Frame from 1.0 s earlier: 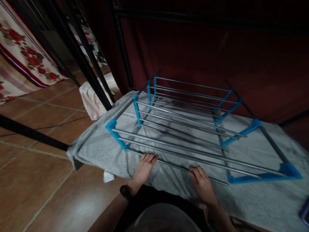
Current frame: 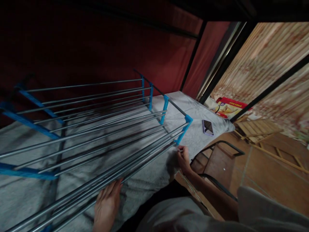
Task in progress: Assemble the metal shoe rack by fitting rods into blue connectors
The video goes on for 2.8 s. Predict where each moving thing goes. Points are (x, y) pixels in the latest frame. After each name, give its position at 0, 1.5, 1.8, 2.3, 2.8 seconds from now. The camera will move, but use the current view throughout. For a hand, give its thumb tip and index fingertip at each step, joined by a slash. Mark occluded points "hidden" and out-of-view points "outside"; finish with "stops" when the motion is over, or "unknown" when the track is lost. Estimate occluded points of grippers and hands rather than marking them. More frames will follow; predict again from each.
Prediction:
metal shoe rack with blue connectors: (104, 139) (109, 133) (112, 134) stops
right hand: (178, 152)/(177, 148) (177, 143)/(176, 143) (177, 144)/(176, 143) (178, 146)/(175, 144) (179, 147)/(175, 142)

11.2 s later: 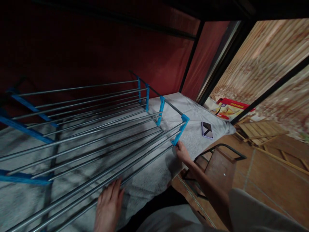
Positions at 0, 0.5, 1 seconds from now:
left hand: (122, 193)/(121, 181) (125, 183)/(127, 177) (123, 182)/(127, 177)

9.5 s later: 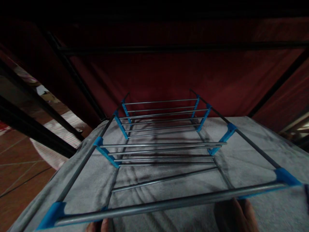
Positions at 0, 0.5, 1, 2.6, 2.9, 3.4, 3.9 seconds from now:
metal shoe rack with blue connectors: (164, 151) (162, 151) (165, 148) (165, 148) (167, 139) (168, 136) (169, 136)
metal rod: (162, 145) (162, 145) (162, 145) (162, 145) (161, 142) (163, 138) (165, 135)
right hand: (234, 200)/(233, 196) (232, 199)/(235, 199) (246, 216)/(247, 208) (220, 152)/(223, 145) (218, 143)/(223, 136) (219, 141)/(221, 133) (221, 136)/(223, 128)

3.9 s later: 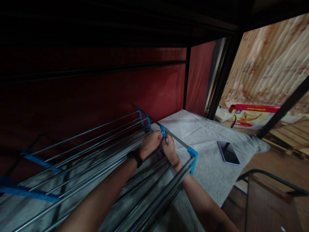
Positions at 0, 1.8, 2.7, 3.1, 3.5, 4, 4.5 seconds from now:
metal shoe rack with blue connectors: (111, 168) (113, 169) (112, 183) (108, 184) (108, 179) (112, 176) (113, 176)
metal rod: (101, 172) hidden (102, 176) (99, 178) (99, 175) stops
right hand: (163, 139)/(162, 131) (163, 138)/(160, 133) (163, 141)/(163, 137) (163, 140)/(162, 137) (163, 140)/(161, 134) (166, 144)/(164, 138) (163, 147)/(163, 142)

